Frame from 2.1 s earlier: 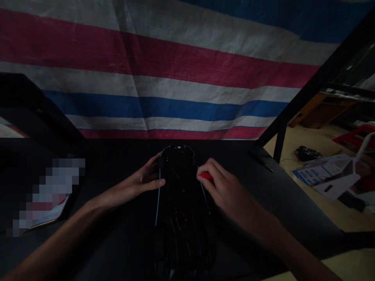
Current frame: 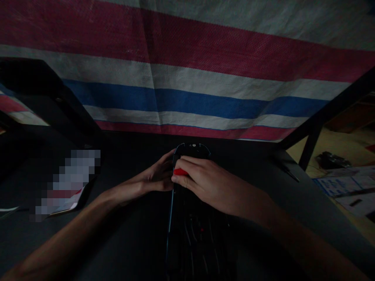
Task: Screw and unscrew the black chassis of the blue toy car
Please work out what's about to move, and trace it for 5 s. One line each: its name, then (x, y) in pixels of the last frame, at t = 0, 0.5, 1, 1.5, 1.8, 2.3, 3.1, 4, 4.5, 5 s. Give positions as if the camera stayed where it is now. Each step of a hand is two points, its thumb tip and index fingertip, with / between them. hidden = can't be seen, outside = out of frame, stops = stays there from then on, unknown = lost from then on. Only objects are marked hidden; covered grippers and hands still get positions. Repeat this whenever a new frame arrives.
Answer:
small red-handled screwdriver: (179, 173) (187, 163) (182, 173) (183, 175) (181, 177) (179, 173) (176, 177) (182, 179) (180, 182) (179, 181)
left hand: (177, 186)/(178, 149) (180, 183)/(179, 149) (176, 178)/(178, 149) (179, 180)/(178, 149) (178, 180)/(179, 150) (177, 180)/(183, 153) (178, 181)/(185, 152) (179, 183)/(184, 154) (178, 183)/(182, 151) (178, 182)/(182, 150)
right hand: (171, 181)/(178, 186) (174, 167)/(179, 177) (172, 178)/(177, 188) (171, 181)/(173, 186) (170, 177)/(172, 180) (171, 177)/(170, 174) (164, 178)/(169, 178) (174, 182)/(169, 183) stops

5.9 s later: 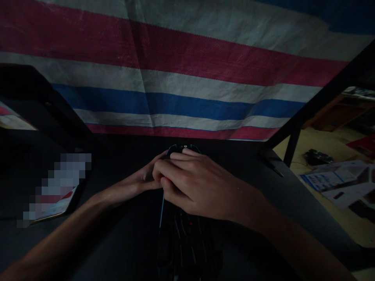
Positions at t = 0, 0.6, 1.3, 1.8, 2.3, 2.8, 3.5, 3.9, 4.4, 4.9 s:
small red-handled screwdriver: (166, 178) (165, 177) (224, 170) (215, 177) (217, 183) stops
left hand: (168, 183)/(173, 151) (168, 181)/(173, 157) (171, 180)/(170, 151) (172, 180)/(171, 151) (157, 158)/(162, 149) (161, 170)/(168, 168) stops
right hand: (160, 181)/(159, 183) (160, 181)/(153, 182) (218, 162)/(215, 165) (212, 176)/(209, 174) (212, 170)/(212, 170) (211, 169)/(209, 172) stops

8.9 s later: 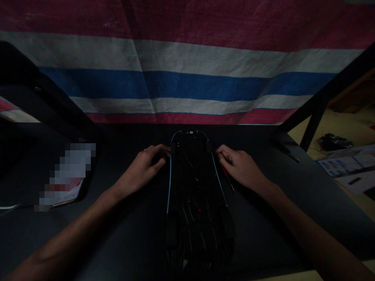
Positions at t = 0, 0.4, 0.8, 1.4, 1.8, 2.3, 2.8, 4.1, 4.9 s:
small red-handled screwdriver: (225, 173) (225, 173) (225, 173) (225, 173) (225, 173) (223, 166) (225, 155) (243, 159) (236, 161)
left hand: (167, 158)/(173, 156) (167, 158)/(173, 156) (167, 158)/(173, 156) (167, 158)/(173, 154) (167, 159)/(174, 153) (168, 158)/(173, 153) (168, 148)/(169, 138) (180, 161)/(177, 139) (180, 162)/(177, 139)
right hand: (218, 157)/(216, 158) (219, 157)/(215, 158) (219, 157)/(216, 158) (219, 157)/(217, 158) (219, 159)/(216, 158) (218, 164)/(228, 164) (224, 158)/(226, 163) (242, 149)/(239, 156) (238, 153)/(226, 155)

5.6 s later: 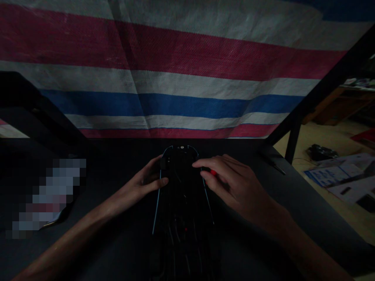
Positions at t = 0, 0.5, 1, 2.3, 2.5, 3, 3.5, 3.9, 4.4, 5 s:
small red-handled screwdriver: (212, 175) (214, 175) (218, 171) (218, 178) (217, 178) (220, 178) (219, 178) (220, 180) (218, 177) (222, 179)
right hand: (203, 172)/(192, 168) (214, 165)/(202, 165) (210, 166)/(204, 162) (213, 171)/(204, 169) (217, 173)/(207, 171) (213, 174)/(208, 175) (211, 175)/(203, 173) (209, 177)/(203, 175) (212, 175)/(204, 169) (212, 174)/(206, 175)

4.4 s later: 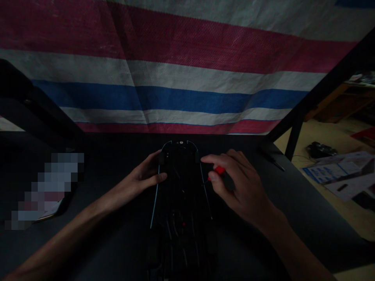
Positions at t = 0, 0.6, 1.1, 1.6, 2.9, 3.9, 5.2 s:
right hand: (210, 171)/(202, 165) (210, 169)/(204, 170) (213, 167)/(207, 169) (212, 169)/(207, 172) (217, 170)/(205, 165) (216, 172)/(206, 169) (213, 169)/(207, 169)

